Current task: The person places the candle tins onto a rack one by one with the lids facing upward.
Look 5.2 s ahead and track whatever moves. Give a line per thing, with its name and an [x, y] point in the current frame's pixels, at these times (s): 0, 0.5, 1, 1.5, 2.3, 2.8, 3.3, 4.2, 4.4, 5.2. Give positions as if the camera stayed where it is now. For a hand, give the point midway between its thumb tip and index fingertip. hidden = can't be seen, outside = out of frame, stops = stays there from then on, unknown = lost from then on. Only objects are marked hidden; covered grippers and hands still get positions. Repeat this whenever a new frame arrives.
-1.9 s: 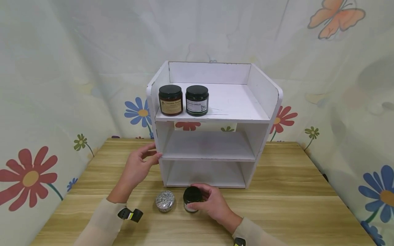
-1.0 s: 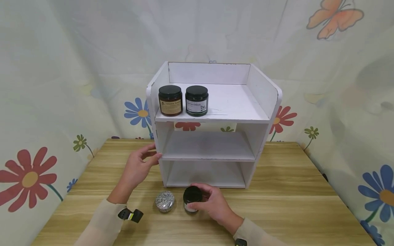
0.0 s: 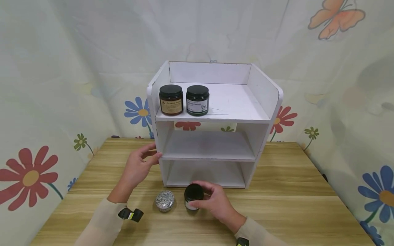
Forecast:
dark green candle jar with white label: [194, 196] [195, 195] [195, 194] [195, 194] [196, 193] [196, 192] [196, 189] [197, 186] stops
right hand: [187, 191] [188, 189] [188, 189] [187, 189] [189, 188] [189, 187] [190, 184] [191, 180] stops

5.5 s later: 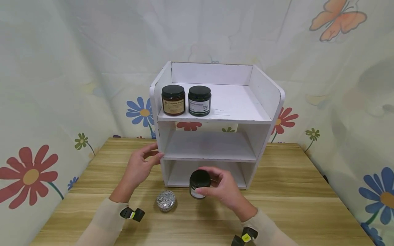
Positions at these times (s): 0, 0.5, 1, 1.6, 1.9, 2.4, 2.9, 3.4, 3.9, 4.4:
dark green candle jar with white label: [199, 184] [201, 181] [201, 180] [200, 179] [201, 179] [202, 178] [203, 176] [203, 175] [204, 174] [204, 171]
right hand: [193, 178] [195, 175] [195, 174] [194, 173] [195, 173] [195, 172] [196, 170] [197, 169] [198, 168] [198, 165]

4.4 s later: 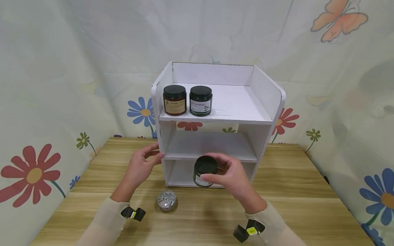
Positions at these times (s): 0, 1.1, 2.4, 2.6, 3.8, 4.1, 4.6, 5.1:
dark green candle jar with white label: [205, 171] [207, 166] [211, 159] [212, 158] [217, 148] [219, 144] [219, 139] [220, 135]
right hand: [199, 165] [201, 159] [206, 152] [206, 150] [212, 140] [212, 137] [212, 131] [214, 126]

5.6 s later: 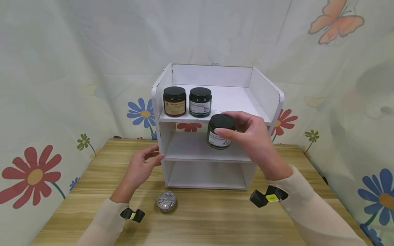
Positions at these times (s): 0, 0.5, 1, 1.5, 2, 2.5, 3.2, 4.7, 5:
dark green candle jar with white label: [221, 131] [223, 125] [225, 119] [228, 112] [228, 106] [228, 102] stops
right hand: [214, 122] [217, 117] [219, 110] [222, 101] [222, 96] [220, 93] [218, 93] [225, 93] [232, 94]

